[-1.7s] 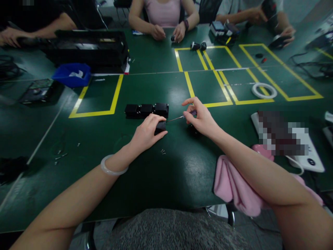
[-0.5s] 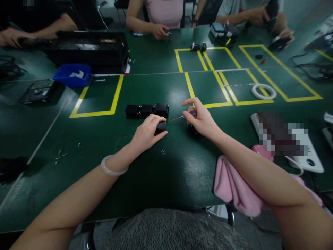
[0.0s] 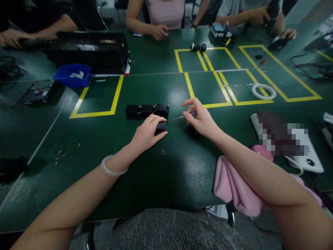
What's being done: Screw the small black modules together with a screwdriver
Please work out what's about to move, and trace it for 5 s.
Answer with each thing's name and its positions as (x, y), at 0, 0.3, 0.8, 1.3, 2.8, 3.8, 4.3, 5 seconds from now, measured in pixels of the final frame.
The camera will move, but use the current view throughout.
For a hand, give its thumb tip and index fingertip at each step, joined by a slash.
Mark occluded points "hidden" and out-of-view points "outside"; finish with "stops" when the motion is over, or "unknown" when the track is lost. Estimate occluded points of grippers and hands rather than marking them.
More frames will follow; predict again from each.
right hand: (183, 114)/(183, 107) (183, 114)/(183, 108) (183, 114)/(183, 108) (182, 115)/(185, 111) (182, 111)/(185, 115) (182, 112)/(184, 113) stops

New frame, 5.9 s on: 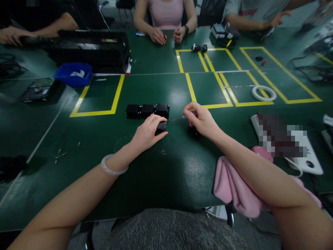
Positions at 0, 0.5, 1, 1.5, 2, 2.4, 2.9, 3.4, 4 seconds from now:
thin screwdriver with purple handle: (185, 117) (185, 116) (184, 117) (169, 108) (163, 105) (165, 105) (168, 106) (168, 104) (185, 120)
small black module: (162, 126) (162, 126) (161, 127) (157, 128) (159, 126) (158, 134) stops
left hand: (165, 132)/(167, 122) (165, 132)/(167, 122) (166, 132)/(168, 121) (163, 133)/(166, 124) (166, 130)/(165, 123) (163, 124)/(160, 125) (163, 123)/(161, 124) (162, 123)/(160, 126) (157, 149)/(157, 152)
right hand: (183, 112)/(185, 114) (183, 113)/(184, 110) (182, 113)/(186, 115) (167, 108)/(169, 109) (163, 106)/(159, 104) (165, 107)/(160, 105) (167, 107)/(162, 107) (167, 106)/(162, 106) (184, 111)/(186, 113)

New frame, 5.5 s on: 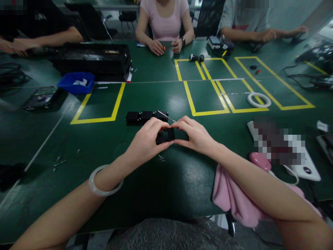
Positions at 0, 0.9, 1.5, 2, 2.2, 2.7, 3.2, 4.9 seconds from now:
thin screwdriver with purple handle: (173, 121) (179, 118) (173, 126) (175, 122) (180, 116) (181, 115) (181, 117) (178, 121)
small black module: (163, 136) (147, 141) (161, 141) (163, 135) (164, 135) (167, 135) (166, 137) hidden
black module cover: (176, 134) (181, 127) (172, 139) (174, 134) hidden hidden hidden hidden
left hand: (172, 140)/(170, 130) (148, 145)/(149, 136) (169, 148)/(169, 132) (171, 139)/(171, 129) (168, 139)/(171, 128) (170, 139)/(169, 132) (165, 142)/(167, 132) unknown
right hand: (173, 140)/(170, 130) (176, 135)/(176, 124) (174, 142)/(174, 135) (171, 142)/(173, 129) (174, 133)/(176, 125) (180, 125)/(178, 123) (180, 126)/(176, 125) (179, 129)/(175, 128)

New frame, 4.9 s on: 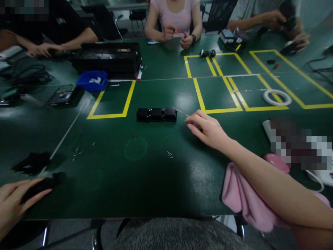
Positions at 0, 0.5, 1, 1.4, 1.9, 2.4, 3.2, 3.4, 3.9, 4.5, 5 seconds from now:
thin screwdriver with purple handle: (189, 117) (189, 117) (189, 116) (193, 107) (157, 96) (135, 106) (148, 137) (153, 142) (154, 141) (198, 112) (193, 115)
small black module: (143, 115) (143, 115) (143, 115) (143, 115) (143, 115) (140, 118) (151, 148) (154, 152) (157, 156) (162, 150) (162, 150)
small black module: (157, 114) (157, 114) (157, 114) (157, 114) (157, 114) (157, 114) (157, 114) (157, 114) (157, 114) (164, 116) (171, 121)
small black module: (170, 114) (170, 114) (170, 114) (170, 114) (170, 114) (170, 114) (170, 114) (170, 114) (170, 114) (174, 115) (184, 120)
right hand: (189, 126)/(185, 125) (190, 126)/(186, 125) (190, 124)/(185, 124) (191, 119)/(187, 114) (160, 111)/(156, 102) (139, 116)/(134, 109) (150, 145)/(148, 143) (155, 149)/(153, 148) (158, 155)/(154, 149) (197, 119)/(192, 115) (194, 128)/(190, 120)

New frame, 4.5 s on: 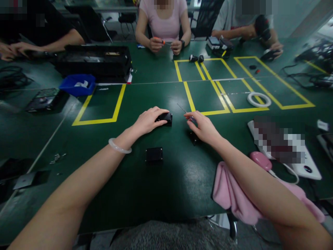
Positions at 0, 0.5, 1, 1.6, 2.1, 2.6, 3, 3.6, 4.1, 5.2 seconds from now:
thin screwdriver with purple handle: (189, 115) (184, 118) (184, 118) (182, 120) (187, 113) (187, 120) (187, 124) (186, 125) (187, 124) (186, 131)
small black module: (154, 155) (154, 155) (155, 154) (168, 143) (170, 142) (169, 141) stops
small black module: (156, 119) (163, 125) (160, 124) stops
small black module: (166, 119) (176, 124) stops
left hand: (166, 121)/(168, 112) (175, 126)/(177, 117) (160, 166)/(166, 144) (173, 149)/(174, 136) (173, 147)/(175, 134) (172, 146)/(173, 133) (171, 144)/(173, 132) (171, 143)/(174, 131) stops
right hand: (188, 122)/(183, 118) (186, 131)/(182, 123) (185, 132)/(181, 123) (185, 134)/(180, 125) (186, 122)/(182, 115) (192, 104)/(185, 116) (189, 111)/(189, 121) (184, 117)/(184, 125) (182, 124)/(180, 122) (184, 123)/(186, 127)

